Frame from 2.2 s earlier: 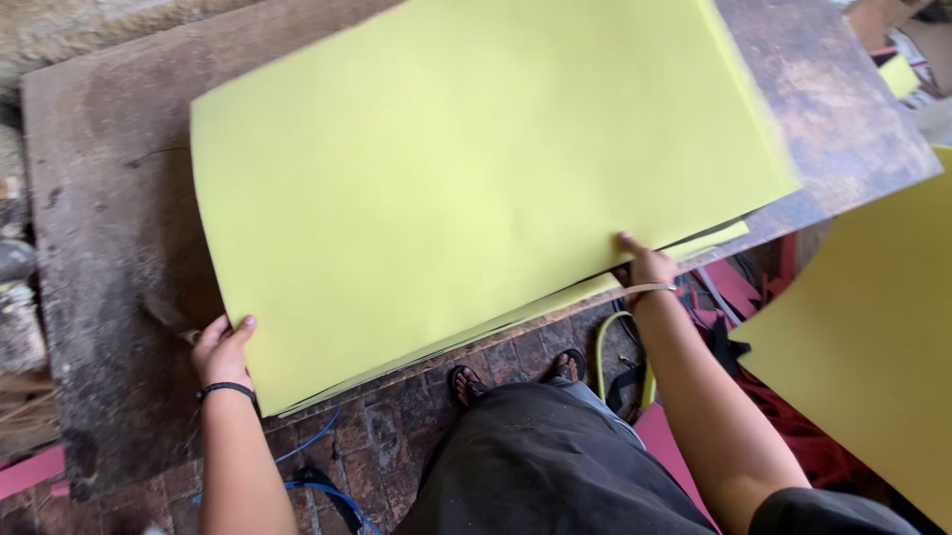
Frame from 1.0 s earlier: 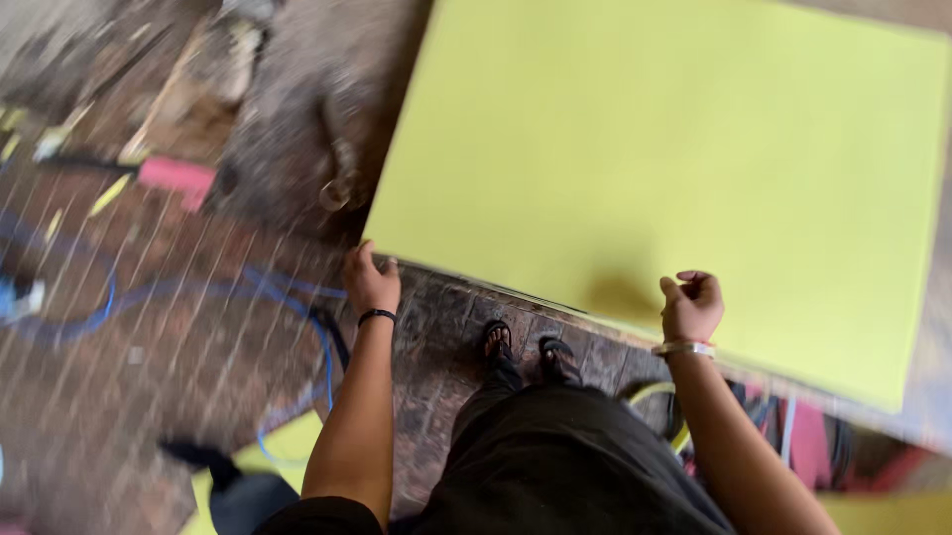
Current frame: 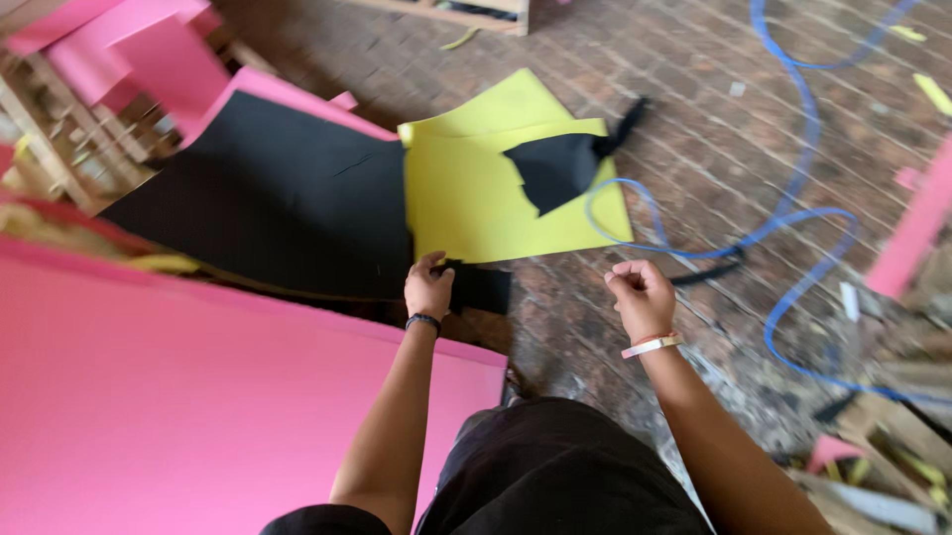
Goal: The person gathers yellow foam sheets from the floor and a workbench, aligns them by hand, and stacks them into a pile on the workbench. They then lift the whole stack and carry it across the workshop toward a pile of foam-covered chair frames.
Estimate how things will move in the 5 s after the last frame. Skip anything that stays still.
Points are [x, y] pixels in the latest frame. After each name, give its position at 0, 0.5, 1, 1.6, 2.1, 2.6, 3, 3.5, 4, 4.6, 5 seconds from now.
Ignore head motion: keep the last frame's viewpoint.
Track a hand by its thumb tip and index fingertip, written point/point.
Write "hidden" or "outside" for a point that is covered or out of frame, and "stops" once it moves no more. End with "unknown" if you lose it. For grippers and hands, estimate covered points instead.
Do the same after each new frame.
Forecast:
yellow foam sheet with black backing: [290, 201] [290, 201] [290, 201] [267, 204] [325, 111] [497, 111] [636, 140] [565, 310] outside outside outside
left hand: [452, 270]/[442, 254] [327, 237]/[320, 230] [336, 190]/[333, 188] [371, 249]/[361, 250] [393, 206]/[368, 181] [427, 211]/[438, 194] [622, 205]/[645, 179] [424, 274]/[419, 248] [764, 305]/[784, 285] outside outside
right hand: [611, 277]/[618, 276] [431, 202]/[434, 202] [402, 190]/[407, 187] [367, 183]/[369, 194] [397, 96]/[390, 104] [570, 154]/[550, 159] [651, 313]/[605, 334] [880, 310]/[871, 298] unknown

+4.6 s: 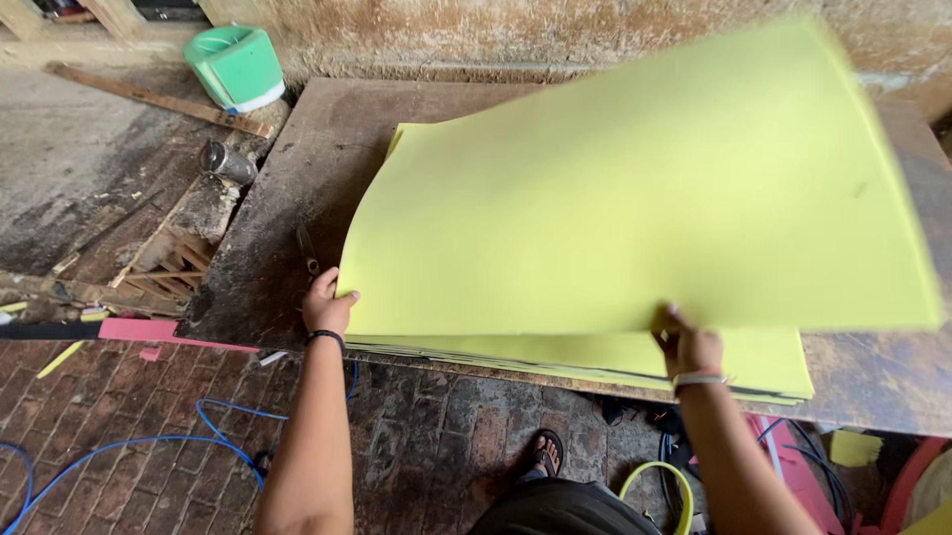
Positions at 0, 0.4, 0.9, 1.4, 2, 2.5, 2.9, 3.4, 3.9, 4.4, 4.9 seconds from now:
yellow foam sheet with black backing: [632, 215] [580, 232] [574, 251] [574, 256] [553, 276] [561, 245] stops
left hand: [360, 287]/[337, 262] [362, 274]/[357, 266] [359, 301]/[353, 294] [357, 312]/[350, 302] [354, 322]/[345, 314] [360, 349]/[346, 327] [326, 464]/[313, 454] outside outside outside outside
right hand: [670, 304]/[676, 307] [645, 338]/[650, 336] [633, 355]/[639, 360] [634, 365]/[638, 376] [634, 380]/[636, 394] [567, 362]/[579, 383] [449, 321]/[462, 333] outside outside outside outside

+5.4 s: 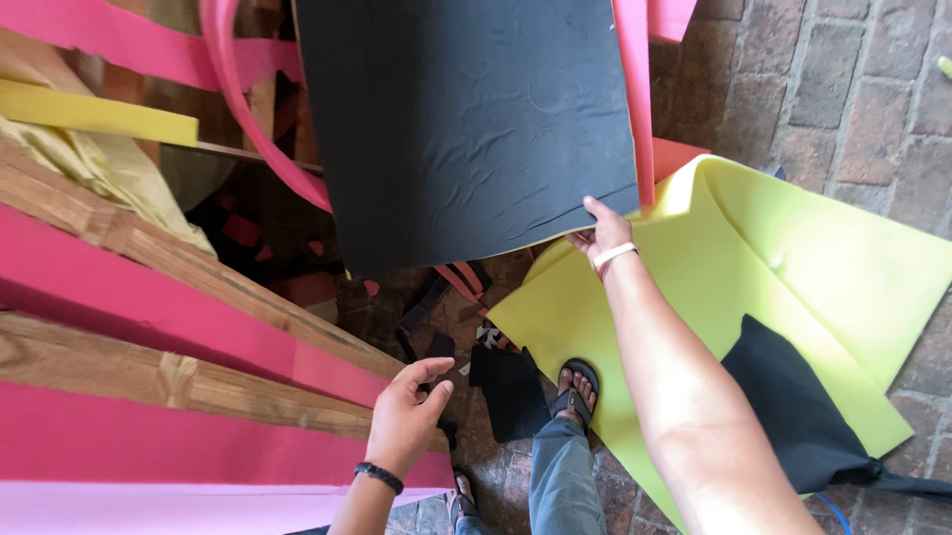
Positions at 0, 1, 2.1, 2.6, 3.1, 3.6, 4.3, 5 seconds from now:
yellow foam sheet with black backing: [469, 119] outside hidden outside outside hidden outside outside
curved pink foam strip: [241, 107] [330, 162] outside outside outside hidden hidden hidden
left hand: [448, 384]/[450, 361] [391, 430]/[368, 388] outside outside outside outside outside outside
right hand: [587, 193]/[584, 196] outside unknown

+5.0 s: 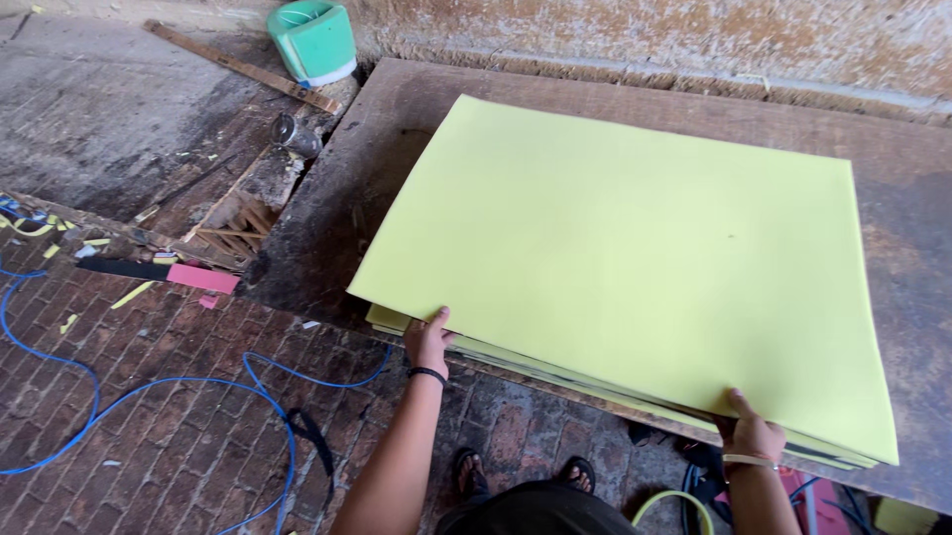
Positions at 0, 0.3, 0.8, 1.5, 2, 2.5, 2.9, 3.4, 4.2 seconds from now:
yellow foam sheet with black backing: [632, 260] [628, 261] [610, 279] [617, 279] [608, 278] [608, 278] [608, 278] [616, 271] [647, 254]
left hand: [447, 306]/[441, 301] [442, 325]/[440, 322] [436, 331]/[432, 323] [443, 345]/[407, 328] [593, 354]/[563, 304] [584, 354]/[555, 303] [572, 353]/[545, 301] [610, 350]/[607, 318] [666, 374]/[647, 340]
right hand: [737, 384]/[746, 385] [730, 387]/[738, 388] [735, 401]/[744, 409] [715, 427]/[707, 451] [683, 389]/[719, 362] [725, 383]/[772, 374] [779, 378]/[843, 390] [811, 387]/[836, 396] [780, 345]/[791, 337]

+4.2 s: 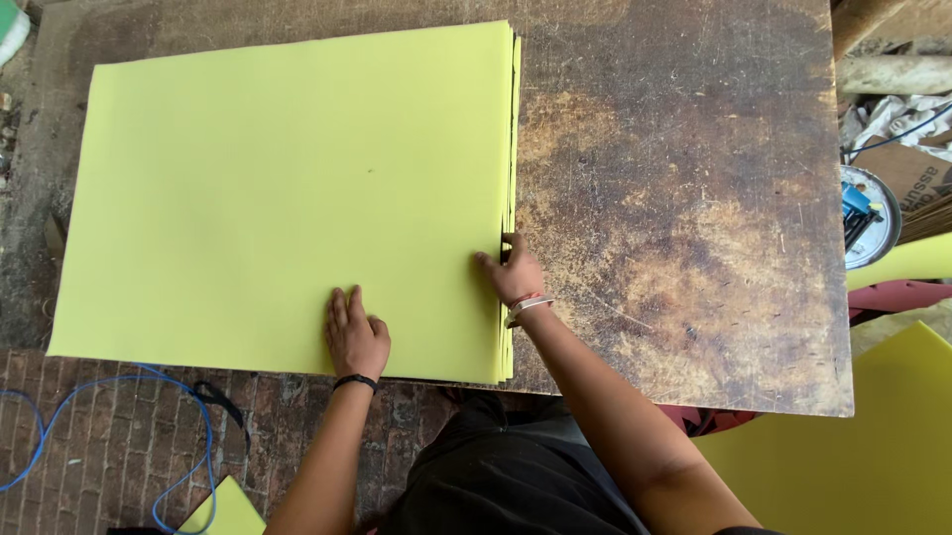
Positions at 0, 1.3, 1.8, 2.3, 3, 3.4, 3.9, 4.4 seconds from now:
left hand: [373, 315]/[353, 284] [383, 339]/[347, 329] [367, 344]/[332, 340] [301, 337]/[306, 337] [310, 350]/[315, 348] [309, 355]/[303, 358] stops
right hand: [477, 255]/[507, 237] [481, 227]/[486, 239] [477, 230]/[494, 238] [478, 222]/[486, 220] [479, 233]/[494, 231] [477, 231]/[493, 220] [482, 234]/[498, 219] [483, 237]/[502, 225]

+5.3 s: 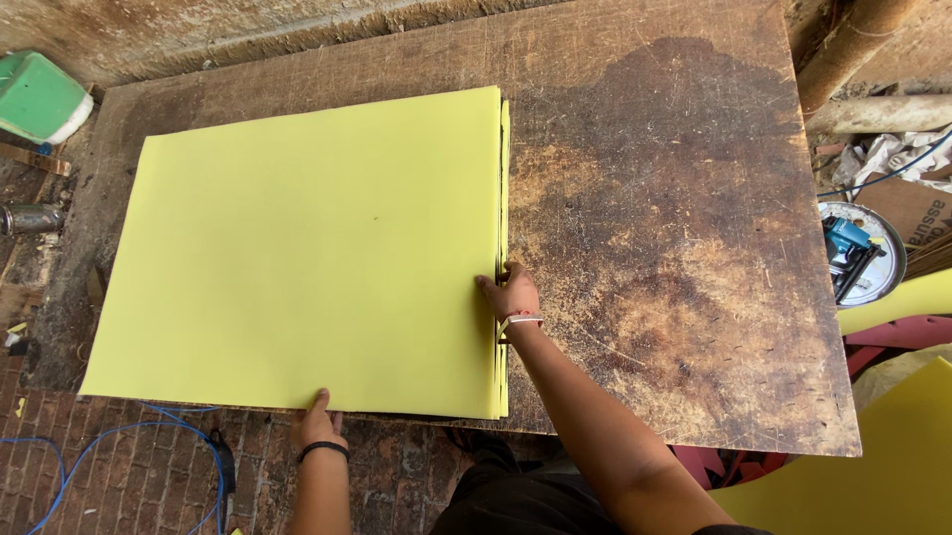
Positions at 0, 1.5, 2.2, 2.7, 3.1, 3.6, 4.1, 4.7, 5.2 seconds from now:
left hand: [323, 391]/[313, 390] [326, 393]/[321, 390] [315, 393]/[311, 393] [310, 396]/[298, 393] [317, 397]/[307, 393] [316, 399]/[309, 398] [335, 383]/[297, 379] [341, 383]/[333, 362] [346, 406]/[347, 378]
right hand: [481, 278]/[504, 270] [481, 283]/[503, 279] [470, 280]/[486, 283] [470, 283]/[482, 289] [468, 284]/[496, 281] [464, 278]/[485, 275] [468, 273]/[488, 255] outside outside

